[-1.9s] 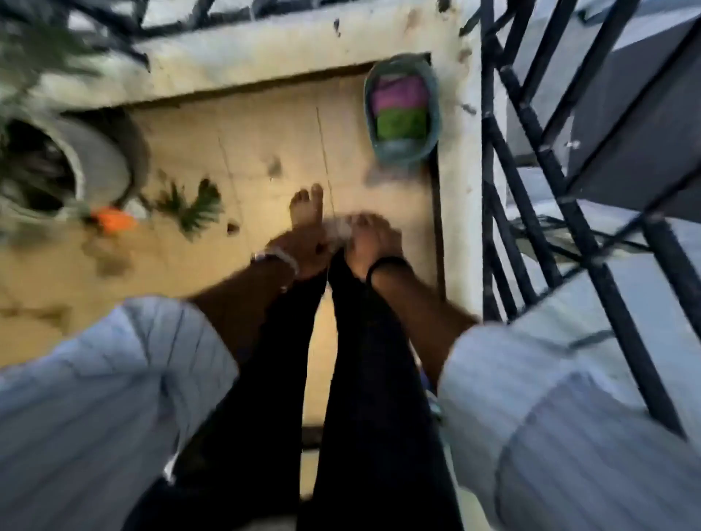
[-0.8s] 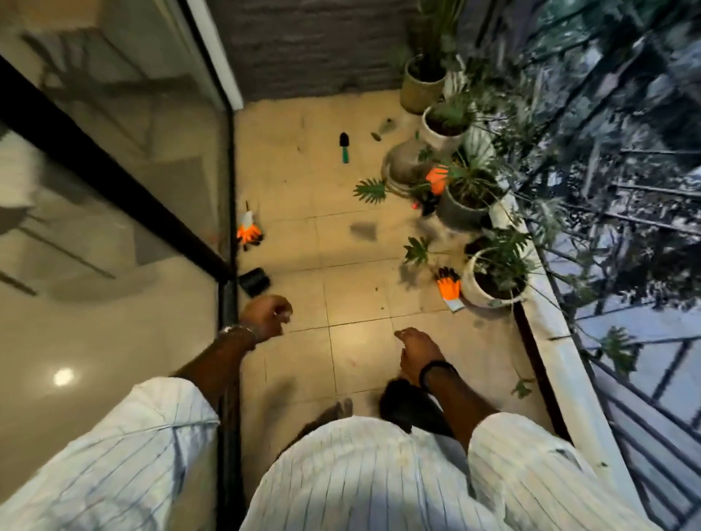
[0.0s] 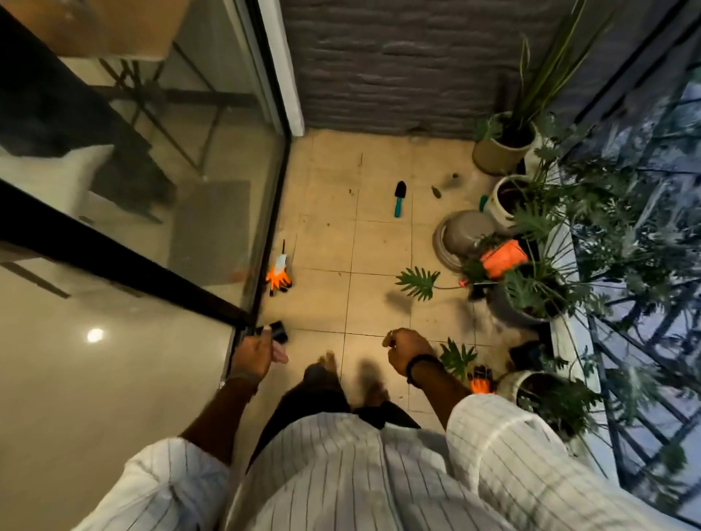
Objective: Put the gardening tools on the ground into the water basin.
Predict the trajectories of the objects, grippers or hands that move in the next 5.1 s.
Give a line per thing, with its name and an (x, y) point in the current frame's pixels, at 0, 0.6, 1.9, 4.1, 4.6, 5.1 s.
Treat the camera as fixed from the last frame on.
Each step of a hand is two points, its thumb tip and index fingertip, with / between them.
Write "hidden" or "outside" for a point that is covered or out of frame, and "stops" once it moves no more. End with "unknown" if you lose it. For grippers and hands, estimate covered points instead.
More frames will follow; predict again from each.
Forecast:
grey watering can: (466, 239) (466, 239) (466, 239) (447, 225) (445, 221) (442, 217)
left hand: (269, 329)/(282, 355) (286, 240)/(290, 240) (412, 147)/(417, 146) (413, 174)/(412, 182) (408, 184)/(409, 188) (410, 184)/(409, 189)
right hand: (394, 349)/(387, 349) (416, 227)/(406, 230) (443, 167)/(441, 165) (458, 207)/(462, 213) unknown

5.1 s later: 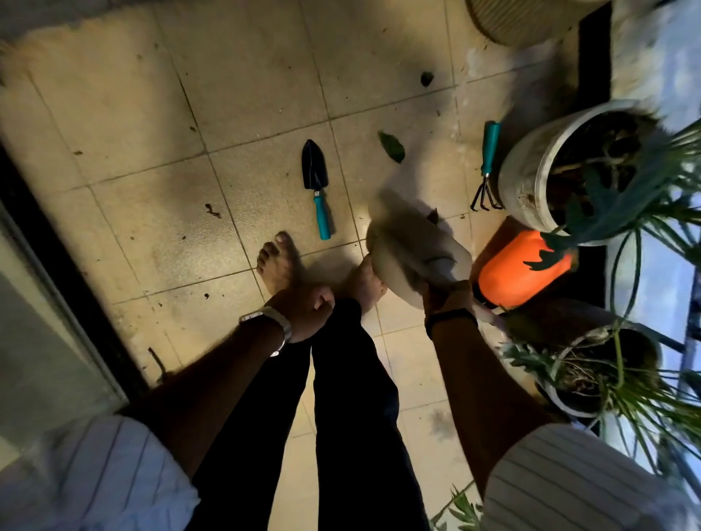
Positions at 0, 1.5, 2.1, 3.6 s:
grey watering can: (419, 261) (6, 77) outside outside
left hand: (330, 300)/(333, 303) (59, 339)/(74, 346) (52, 314)/(66, 317) (46, 313)/(56, 313)
right hand: (449, 281)/(435, 271) outside/(20, 44) outside outside

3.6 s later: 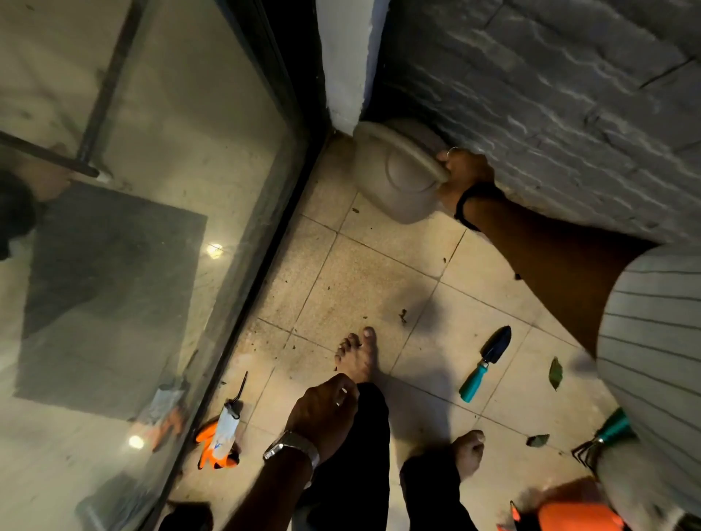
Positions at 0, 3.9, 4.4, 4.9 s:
orange spray bottle: (575, 518) (442, 441) (455, 404) (468, 363)
left hand: (353, 392)/(357, 396) (497, 511)/(486, 490) unknown
right hand: (440, 179)/(440, 159) outside unknown

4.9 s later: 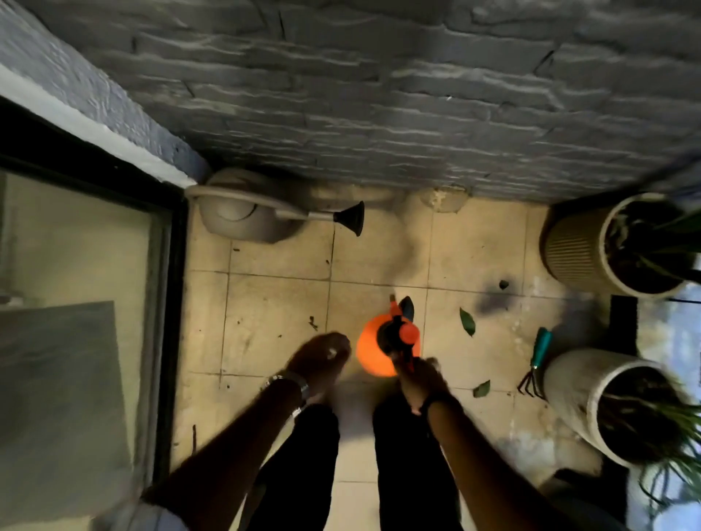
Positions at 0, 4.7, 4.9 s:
orange spray bottle: (388, 343) (385, 225) (385, 225)
teal-handled hand rake: (537, 362) (498, 364) (486, 386)
left hand: (349, 346)/(348, 345) (414, 405)/(417, 406) (415, 421)/(416, 425)
right hand: (395, 350)/(401, 371) (507, 368)/(507, 368) (498, 381)/(494, 380)

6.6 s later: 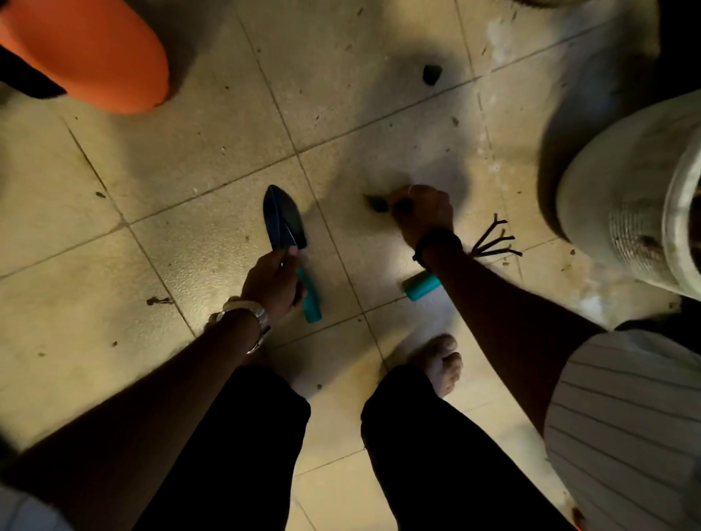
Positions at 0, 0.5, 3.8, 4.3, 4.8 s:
teal-handled hand rake: (466, 261) (466, 261) outside outside outside
left hand: (292, 244)/(308, 269) (303, 225)/(312, 256) unknown
right hand: (396, 202)/(392, 199) (421, 100)/(424, 82) unknown

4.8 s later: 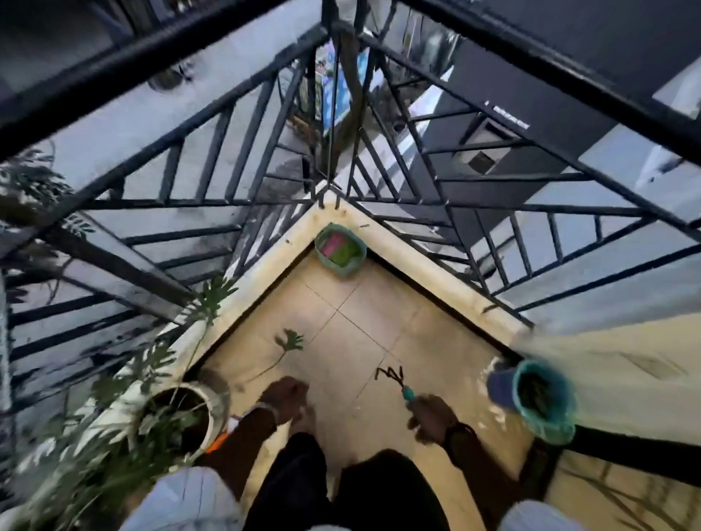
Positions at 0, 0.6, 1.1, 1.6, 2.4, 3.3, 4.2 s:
teal-handled hand rake: (404, 389) (369, 297) (342, 258) (345, 255) (345, 255) (345, 255) hidden
left hand: (307, 388)/(304, 403) (351, 298)/(346, 312) (334, 255)/(338, 261) (352, 284)/(355, 290) (536, 382)/(522, 408) (510, 403)/(504, 403) outside
right hand: (462, 356)/(464, 366) (364, 290)/(369, 295) (352, 260)/(358, 259) (365, 288)/(360, 285) (514, 401)/(512, 400) (519, 427)/(518, 427) outside

